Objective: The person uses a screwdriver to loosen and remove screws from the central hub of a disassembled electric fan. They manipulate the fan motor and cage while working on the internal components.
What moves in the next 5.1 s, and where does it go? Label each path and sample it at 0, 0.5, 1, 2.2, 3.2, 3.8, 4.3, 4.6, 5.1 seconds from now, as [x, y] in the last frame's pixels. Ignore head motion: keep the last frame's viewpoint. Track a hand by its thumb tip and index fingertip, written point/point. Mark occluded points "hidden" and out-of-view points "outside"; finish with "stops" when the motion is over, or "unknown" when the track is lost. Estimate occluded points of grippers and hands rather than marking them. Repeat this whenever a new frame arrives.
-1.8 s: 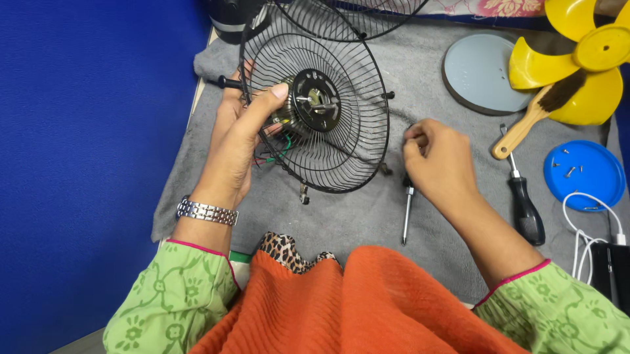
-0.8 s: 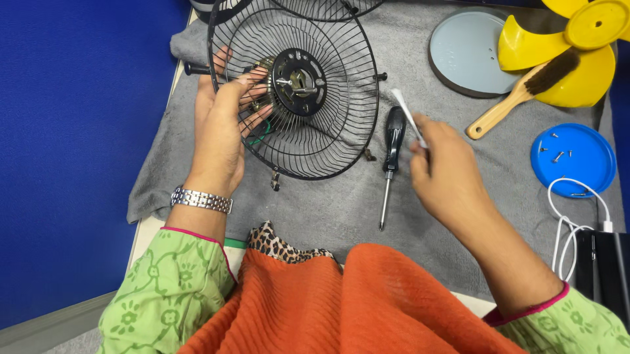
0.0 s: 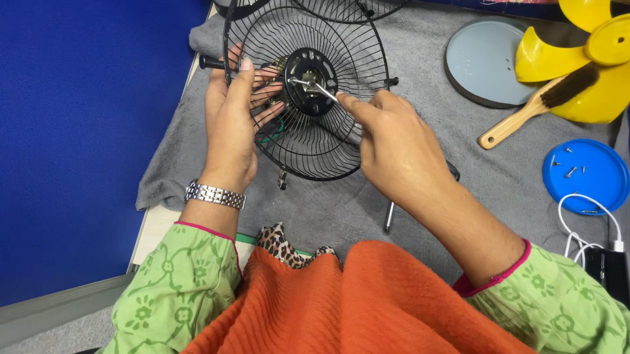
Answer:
black wire fan cage with motor: [306, 83] [311, 79] [309, 79] [307, 79] [309, 78] [298, 71] [307, 74] stops
black-handled Phillips screwdriver: [392, 207] [392, 207] [402, 171] [369, 109] [378, 107] [373, 105] [387, 104] [373, 119] [373, 116]
black-handled flathead screwdriver: [372, 125] [483, 160] [511, 178] stops
left hand: [245, 64]/[247, 51] [252, 62]/[249, 45] [251, 62]/[249, 47] [246, 55]/[254, 50] [252, 57]/[254, 45] [203, 40]/[267, 45] [247, 53]/[286, 56] stops
right hand: [374, 135]/[344, 97] [476, 159]/[482, 134] [401, 157]/[389, 148] [375, 137]/[359, 105] [376, 123]/[371, 94] [372, 116]/[366, 87] [380, 114]/[374, 92] [373, 125]/[349, 109] [374, 98]/[346, 101]

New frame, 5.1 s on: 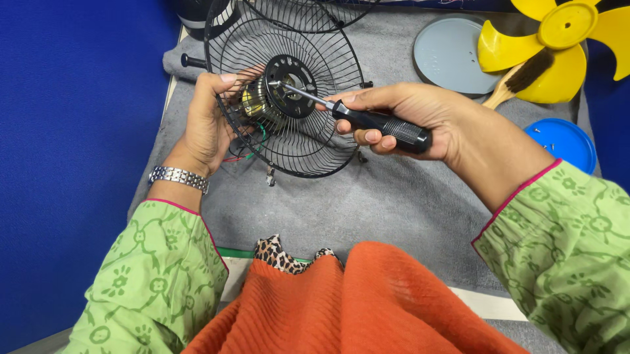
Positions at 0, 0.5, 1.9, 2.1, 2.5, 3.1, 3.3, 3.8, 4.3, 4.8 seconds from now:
black wire fan cage with motor: [285, 87] [289, 87] [291, 88] [293, 85] [288, 83] [296, 82] [300, 83] [297, 84] [302, 84] [304, 86]
black-handled Phillips screwdriver: [345, 112] [342, 102] [312, 75] [319, 78] [315, 77] [320, 65] [318, 63] [324, 71] [332, 63] [322, 59]
left hand: [226, 75]/[265, 75] [230, 76]/[268, 75] [235, 75]/[273, 72] [238, 76]/[272, 73] [229, 65]/[250, 46] [236, 66]/[259, 48] [242, 66]/[270, 55] [239, 64]/[260, 46] [245, 69]/[265, 51] [250, 74]/[279, 67]
right hand: [349, 101]/[325, 107] [364, 117]/[330, 91] [297, 85]/[306, 83] [297, 87]/[304, 81] [292, 81]/[299, 79] [296, 77]/[303, 74] [293, 74]/[301, 73] [301, 77]/[306, 72] [298, 79]/[309, 76] [294, 81]/[308, 72]

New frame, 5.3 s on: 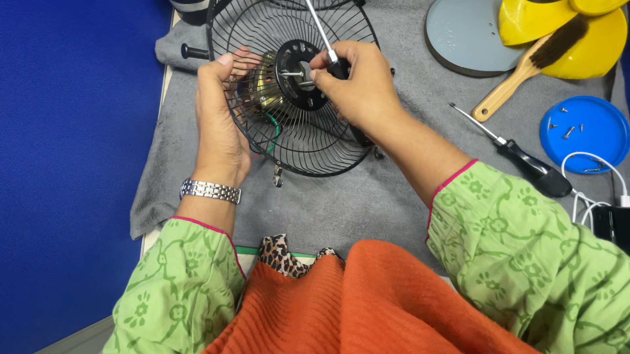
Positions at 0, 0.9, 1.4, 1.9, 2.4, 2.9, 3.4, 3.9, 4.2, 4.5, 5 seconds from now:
black wire fan cage with motor: [297, 78] [291, 74] [295, 69] [295, 68] [305, 71] [310, 78] [306, 74] [297, 77] [296, 76] [295, 73] [289, 76]
black-handled Phillips screwdriver: [338, 67] [317, 67] [336, 90] [328, 66] [345, 88] [341, 94] [342, 100] [328, 105] [341, 102] [357, 118] [351, 118]
left hand: [222, 60]/[249, 58] [212, 76]/[252, 63] [182, 54]/[265, 56] [249, 86]/[268, 65] [259, 107]/[263, 59] [262, 80]/[257, 77] [207, 57]/[242, 67] [257, 54]/[268, 44] [266, 62]/[275, 52] [265, 59]/[274, 45] [260, 62]/[268, 47]
right hand: [316, 75]/[321, 71] [300, 72]/[314, 72] [321, 93]/[315, 85] [315, 70]/[305, 47] [329, 89]/[318, 68] [327, 98]/[318, 80] [328, 105]/[315, 83] [321, 109]/[305, 90] [332, 115]/[316, 66] [352, 134]/[323, 81] [348, 135]/[317, 89]

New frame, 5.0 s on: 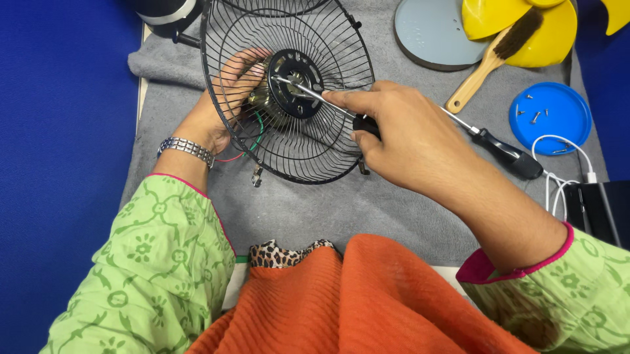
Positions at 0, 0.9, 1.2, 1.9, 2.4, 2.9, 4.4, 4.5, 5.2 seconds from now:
black-handled Phillips screwdriver: [362, 121] [363, 122] [363, 117] [357, 116] [353, 111] [350, 119] [351, 113] [354, 112] [316, 65]
left hand: [261, 71]/[267, 56] [260, 75]/[265, 57] [258, 71]/[263, 54] [257, 75]/[262, 55] [255, 74]/[253, 46] stops
right hand: [360, 138]/[328, 95] [366, 137]/[331, 97] [366, 132]/[358, 103] [363, 124]/[336, 108] [362, 99]/[328, 115] [347, 128]/[327, 123] [348, 127]/[357, 112] [339, 121]/[346, 121] [291, 80]/[296, 67]

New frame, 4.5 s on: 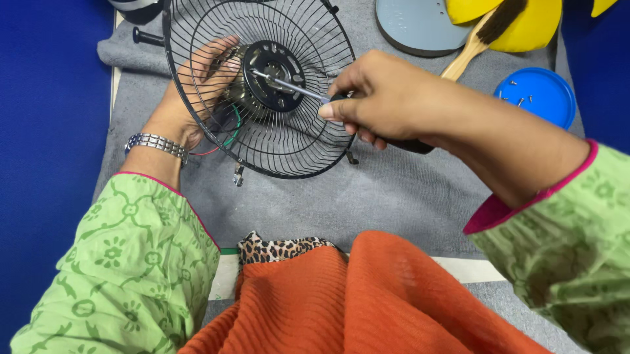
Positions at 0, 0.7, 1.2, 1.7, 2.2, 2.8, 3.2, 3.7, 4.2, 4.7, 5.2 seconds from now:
black-handled Phillips screwdriver: [339, 104] [301, 59] [292, 56] [294, 44] [344, 90] [347, 94] [346, 86] [349, 108] [348, 83] [350, 97] [353, 90]
left hand: [237, 72]/[235, 41] [240, 59]/[239, 40] [240, 55]/[244, 30] [241, 57]/[251, 36] [247, 67]/[254, 42] [246, 67]/[254, 46] [247, 70]/[255, 45] [249, 72]/[256, 52] [246, 62]/[252, 41] [248, 65]/[254, 41] [248, 67]/[255, 44]
right hand: [324, 113]/[331, 114] [276, 74]/[281, 61] [268, 52]/[275, 47] [267, 55]/[271, 31] [345, 106]/[316, 67] [347, 108]/[316, 74] [356, 95]/[323, 70] [334, 90]/[317, 107] [347, 91]/[347, 74] [338, 86]/[327, 101] [343, 105]/[354, 87]

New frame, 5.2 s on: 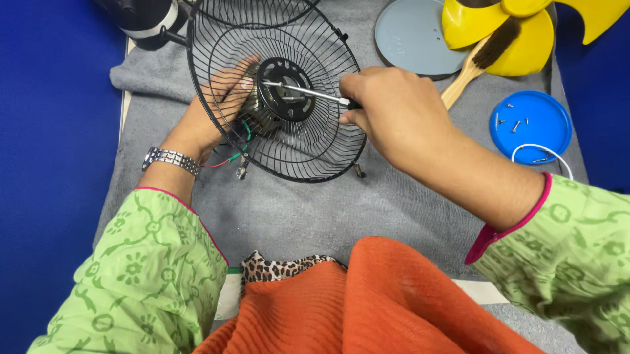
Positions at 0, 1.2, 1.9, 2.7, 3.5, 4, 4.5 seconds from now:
black wire fan cage with motor: [281, 90] [285, 97] [286, 100] [294, 98] [286, 103] [284, 96] [283, 97]
black-handled Phillips screwdriver: [353, 104] [355, 111] [318, 80] [300, 89] [299, 86] [297, 78] [299, 80]
left hand: [253, 85]/[259, 63] [258, 92]/[262, 66] [259, 98]/[263, 73] [262, 94]/[264, 78] [258, 95]/[261, 72] [258, 94]/[263, 71] [255, 90]/[255, 56]
right hand: [344, 118]/[354, 101] [352, 115]/[353, 122] [289, 90]/[305, 88] [286, 94]/[296, 93] [283, 98]/[296, 95] [282, 83]/[295, 95] [277, 92]/[292, 86]

